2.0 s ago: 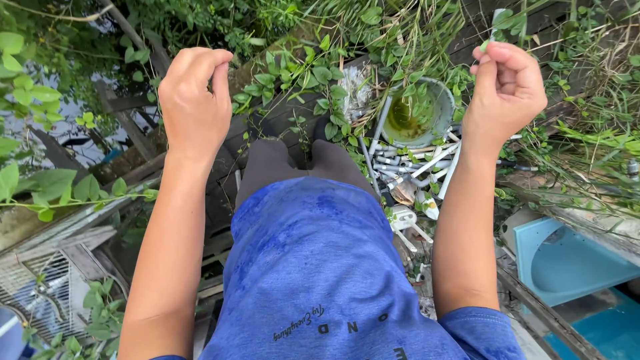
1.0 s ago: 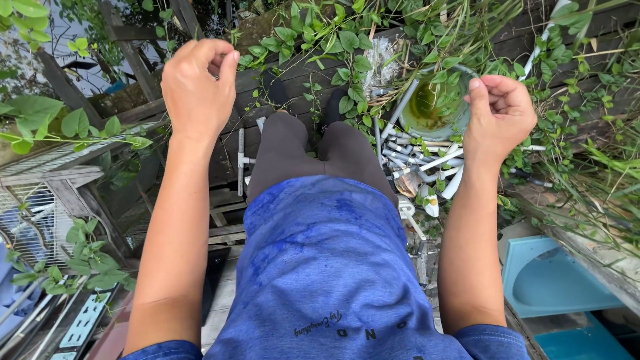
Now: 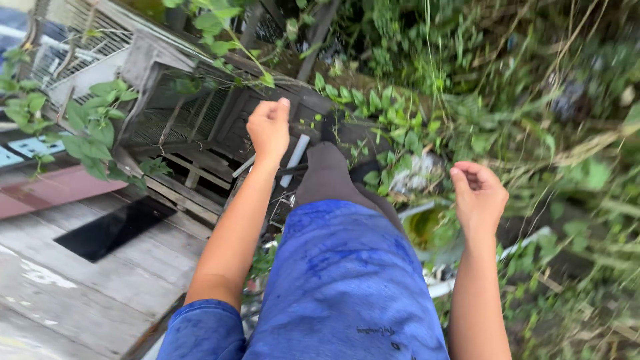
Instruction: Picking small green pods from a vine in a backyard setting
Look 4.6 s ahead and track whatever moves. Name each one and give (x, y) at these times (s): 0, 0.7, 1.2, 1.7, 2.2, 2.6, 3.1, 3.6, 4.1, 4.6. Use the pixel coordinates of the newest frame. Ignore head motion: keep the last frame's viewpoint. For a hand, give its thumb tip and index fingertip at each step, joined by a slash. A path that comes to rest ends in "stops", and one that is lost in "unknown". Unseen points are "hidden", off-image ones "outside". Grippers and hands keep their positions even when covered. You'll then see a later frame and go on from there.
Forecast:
vine sprig with dark heart-shaped leaves: (95, 132) (95, 132) (95, 132) (95, 132) (95, 132) (95, 132) (95, 132) (95, 132) (95, 132) (109, 142)
long light-green vine shoot: (235, 40) (237, 32) (241, 20) outside outside outside outside stops
left hand: (284, 103)/(284, 109) (271, 73)/(272, 72) (276, 78)/(278, 72) (247, 75)/(250, 66) (253, 75)/(255, 69) (264, 78)/(266, 75) (241, 84)/(242, 73) (139, 138)/(144, 131) (128, 167)/(98, 145) (123, 155)/(112, 143)
right hand: (455, 171)/(458, 165) (335, 130)/(334, 117) (285, 97)/(280, 78) (252, 71)/(244, 65) (247, 67)/(241, 55) (254, 49)/(246, 39) (262, 46)/(256, 35) (230, 62)/(228, 55) (211, 78)/(204, 69) (189, 110)/(181, 104)

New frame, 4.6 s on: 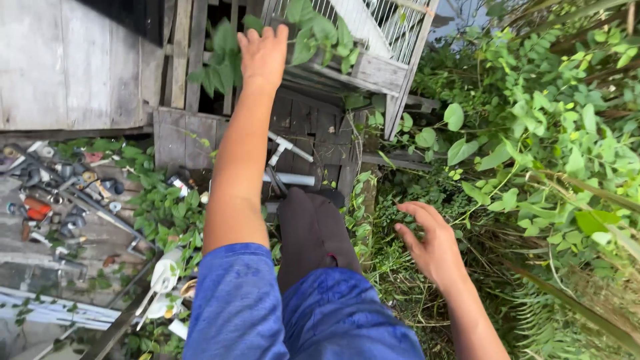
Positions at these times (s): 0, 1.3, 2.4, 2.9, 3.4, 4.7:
vine sprig with dark heart-shaped leaves: (285, 42) (343, 126) (407, 189) (426, 162) (414, 266) outside
left hand: (268, 52)/(279, 34) (336, 107)/(338, 84) unknown
right hand: (398, 226)/(397, 207) (409, 289)/(410, 273) (425, 243)/(419, 239) (471, 237)/(468, 217) (475, 345)/(466, 308) outside

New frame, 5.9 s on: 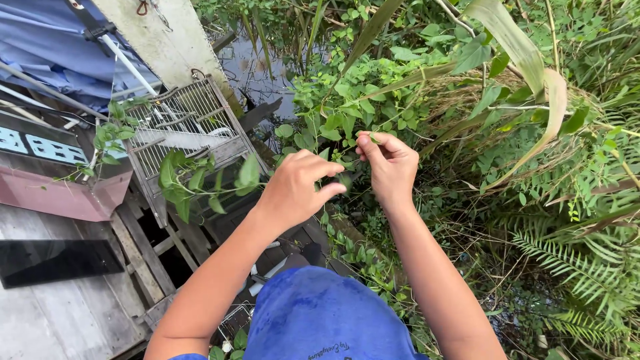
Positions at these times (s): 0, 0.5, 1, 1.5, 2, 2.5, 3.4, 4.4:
vine sprig with dark heart-shaped leaves: (243, 180) (234, 187) (225, 197) (226, 188) (219, 201) (216, 188) (192, 199) (172, 212)
left hand: (342, 175)/(340, 172) (350, 149)/(348, 138) (336, 142)/(337, 144) (326, 170)/(328, 173) (316, 148)/(323, 146) (294, 127)/(295, 123) (250, 128)/(250, 125) (241, 166)/(244, 158)
right hand: (361, 138)/(360, 138) (346, 143)/(345, 143) (346, 138)/(343, 130) (353, 117)/(353, 118) (324, 132)/(328, 126) (294, 154)/(298, 143) (294, 175)/(295, 159) (250, 171)/(250, 172)

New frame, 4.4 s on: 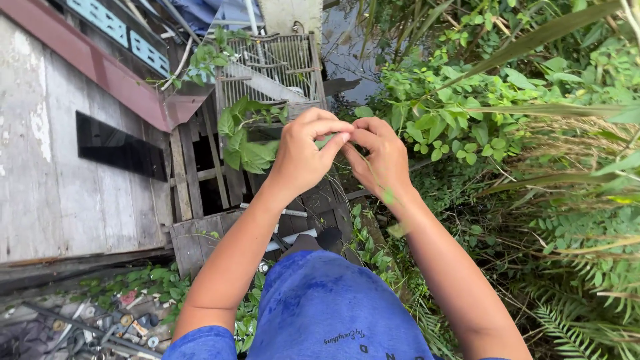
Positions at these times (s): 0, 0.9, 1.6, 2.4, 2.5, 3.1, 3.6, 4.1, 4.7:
vine sprig with dark heart-shaped leaves: (265, 150) (253, 139) (248, 136) (276, 147) (269, 136) (245, 162) (304, 192) (307, 209) (313, 207)
left hand: (345, 133)/(352, 126) (292, 112)/(296, 113) (302, 116)/(302, 116) (274, 108)/(278, 111) (270, 108)/(275, 107) (324, 162)/(321, 164) (291, 205)/(290, 202) (278, 260)/(276, 256) (264, 268)/(265, 261)
right hand: (344, 140)/(345, 141) (370, 132)/(367, 123) (307, 152)/(307, 144) (353, 156)/(354, 157) (365, 160)/(366, 150) (314, 172)/(313, 170) (342, 186)/(338, 187) (353, 207)/(346, 210) (366, 214)/(358, 214)

